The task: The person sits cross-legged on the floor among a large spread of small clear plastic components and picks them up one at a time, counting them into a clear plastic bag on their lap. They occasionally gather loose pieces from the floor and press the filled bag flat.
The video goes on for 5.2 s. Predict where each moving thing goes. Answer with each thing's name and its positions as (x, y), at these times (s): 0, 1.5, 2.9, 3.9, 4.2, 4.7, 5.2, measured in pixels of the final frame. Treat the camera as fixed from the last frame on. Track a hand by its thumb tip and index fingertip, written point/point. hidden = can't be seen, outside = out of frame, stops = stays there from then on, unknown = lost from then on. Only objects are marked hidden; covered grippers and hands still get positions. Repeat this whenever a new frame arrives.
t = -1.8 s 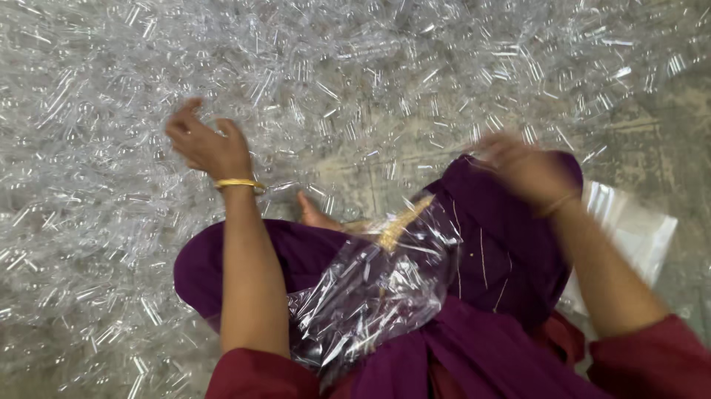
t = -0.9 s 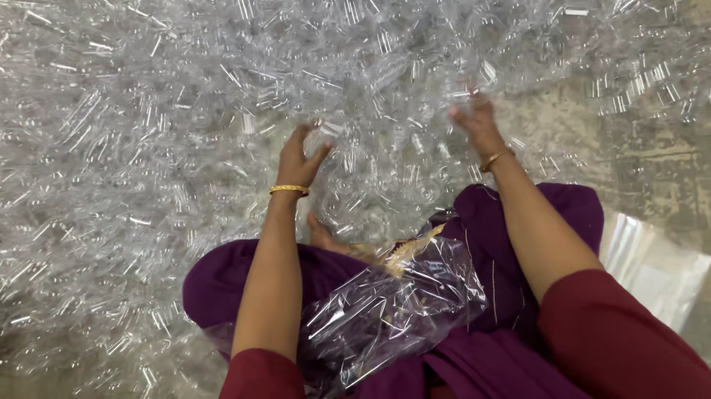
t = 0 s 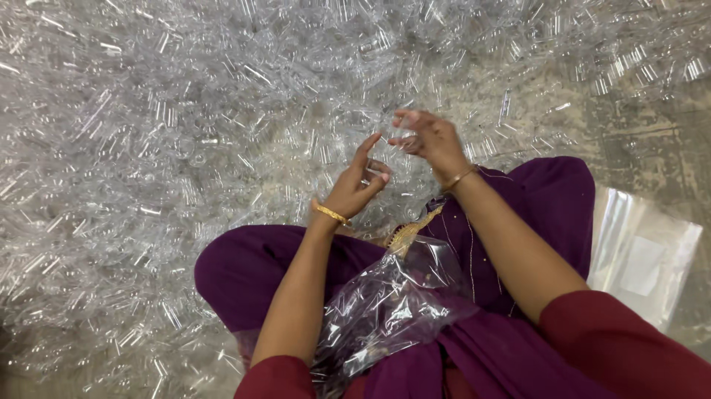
stack of small clear plastic cups: (375, 164) (328, 172) (353, 173) (328, 169) (351, 171) (351, 166) (349, 165)
left hand: (384, 178)/(375, 135) (339, 170)/(334, 148) (370, 176)/(353, 145) (300, 143)/(321, 135) (331, 152)/(356, 137) (330, 149)/(348, 134) (321, 145)/(340, 126)
right hand: (415, 115)/(401, 114) (650, 180)/(672, 164) (373, 155)/(364, 154) (388, 171)/(391, 141) (375, 115)/(361, 111) (372, 136)/(364, 138) (406, 101)/(406, 99)

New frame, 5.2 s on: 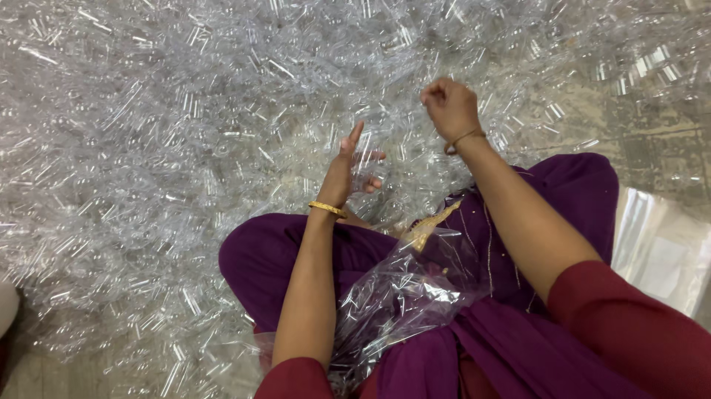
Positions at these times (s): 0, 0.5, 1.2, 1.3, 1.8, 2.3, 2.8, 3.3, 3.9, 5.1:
stack of small clear plastic cups: (368, 158) (357, 144) (315, 135) (316, 136) (324, 130) (329, 125) (346, 126) (346, 118) (353, 112) (380, 98)
left hand: (342, 138)/(359, 121) (365, 150)/(342, 101) (330, 146)/(303, 125) (335, 146)/(308, 124) (343, 147)/(319, 125) (338, 149)/(313, 114) (345, 156)/(329, 122) (336, 148)/(318, 119) (336, 151)/(323, 120) (336, 153)/(326, 123)
right hand: (424, 97)/(424, 96) (417, 129)/(417, 115) (421, 149)/(422, 129) (421, 149)/(422, 129) (424, 138)/(425, 126) (405, 131)/(395, 105) (407, 80)/(416, 55) (374, 133)/(377, 112) (394, 76)/(398, 56) (454, 60)/(452, 59)

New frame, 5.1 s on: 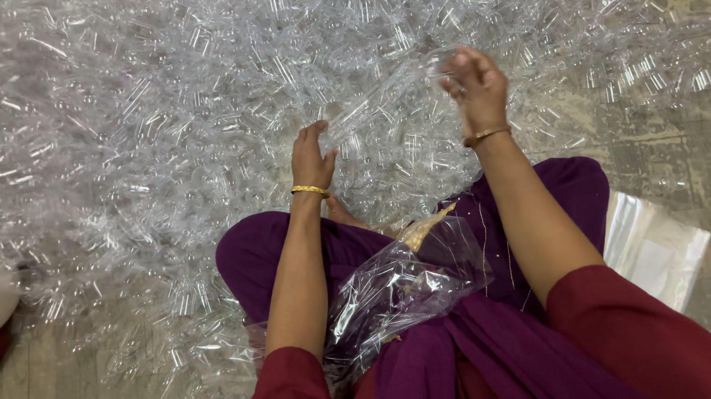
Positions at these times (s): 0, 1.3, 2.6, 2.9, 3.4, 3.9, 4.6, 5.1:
stack of small clear plastic cups: (378, 100) (374, 106) (368, 108) (368, 109) (383, 74) (374, 66) (387, 73) (398, 83)
left hand: (334, 153)/(325, 124) (341, 160)/(331, 127) (327, 158)/(319, 129) (325, 159)/(319, 130) (361, 155)/(350, 125) (364, 154)/(357, 130) (367, 160)/(357, 132) (370, 166)/(365, 136)
right hand: (450, 64)/(448, 64) (426, 83)/(435, 62) (390, 130)/(395, 114) (452, 89)/(452, 83) (449, 88)/(447, 74) (381, 164)/(375, 131) (387, 157)/(381, 137) (414, 127)/(416, 86)

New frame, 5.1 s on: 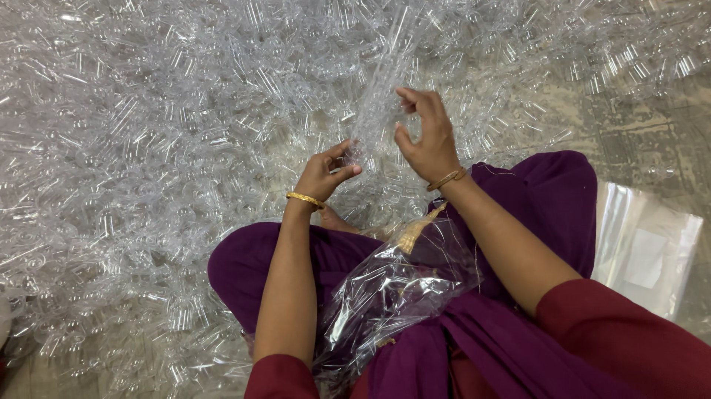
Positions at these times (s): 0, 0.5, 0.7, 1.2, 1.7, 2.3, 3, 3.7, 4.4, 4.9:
clear plastic bag: (391, 293) (391, 293) (391, 293) (391, 293) (359, 255) (413, 225) (529, 239) (487, 248) stops
stack of small clear plastic cups: (383, 86) (390, 92) (392, 93) (457, 73) (552, 97) (551, 149) (485, 253) (458, 244) stops
left hand: (360, 170)/(353, 140) (360, 175)/(354, 145) (359, 177)/(354, 146) (428, 131)/(420, 97) (398, 150)/(403, 147) (460, 103)/(450, 100) outside (361, 183)/(363, 143) (310, 144)/(311, 132) (312, 137)/(306, 116)
right hand: (400, 129)/(399, 89) (423, 108)/(435, 61) (442, 85)/(458, 30) (430, 142)/(435, 110) (558, 150)/(577, 116) (595, 143)/(588, 113) (569, 274)/(548, 259) (586, 159)/(599, 149) (682, 78)/(682, 81) outside

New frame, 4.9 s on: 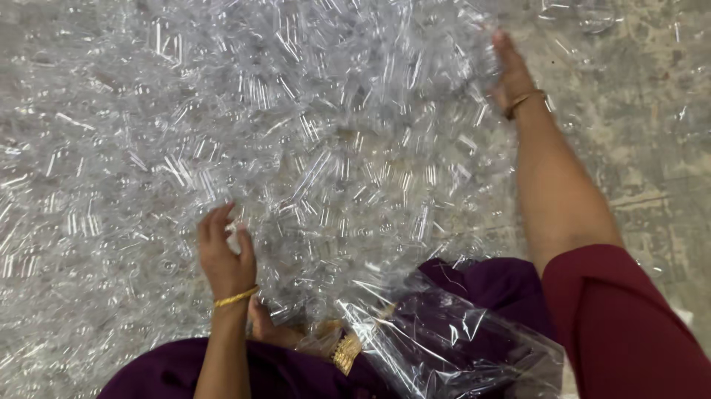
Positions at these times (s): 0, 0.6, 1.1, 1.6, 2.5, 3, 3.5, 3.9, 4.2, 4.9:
stack of small clear plastic cups: hidden hidden hidden (314, 242) (283, 239) (276, 226) (263, 200) (303, 196) (280, 188) (270, 173)
left hand: (241, 226)/(232, 203) (267, 207)/(253, 182) (268, 217)/(240, 187) (320, 264)/(297, 209) (242, 236)/(275, 196) (242, 231)/(265, 186) (266, 229)/(233, 199) (287, 234)/(269, 198) (272, 225)/(248, 192) (264, 222)/(234, 190)
right hand: (501, 26)/(502, 22) (344, 175)/(337, 123) (359, 257)/(347, 201) (319, 222)/(328, 217) (304, 153)/(301, 141) (298, 163)/(280, 144) (295, 181)/(299, 149) (344, 178)/(342, 154) (382, 140)/(388, 118) (355, 100)/(358, 82)

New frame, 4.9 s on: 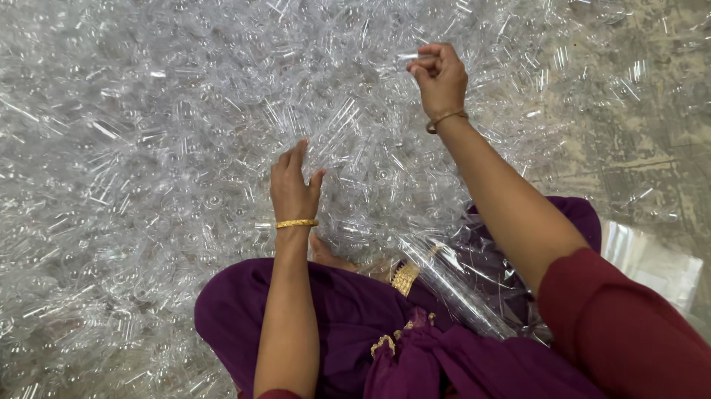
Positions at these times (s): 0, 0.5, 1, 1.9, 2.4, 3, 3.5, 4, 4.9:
stack of small clear plastic cups: (333, 127) (327, 116) (332, 117) (333, 123) (346, 119) (386, 86) (420, 82) (435, 103) (395, 93)
left hand: (323, 173)/(302, 140) (315, 175)/(293, 142) (318, 178)/(296, 149) (320, 183)/(299, 153) (330, 179)/(309, 148) (374, 172)/(359, 138) (402, 173)/(387, 138) (405, 188)/(390, 149) (386, 179)/(372, 141)
right hand: (411, 66)/(416, 50) (362, 87)/(357, 70) (380, 73)/(373, 57) (378, 95)/(376, 90) (423, 55)/(418, 63) (456, 100)/(457, 69) (422, 192)/(420, 158) (446, 165)/(468, 112) (481, 102)/(470, 99)

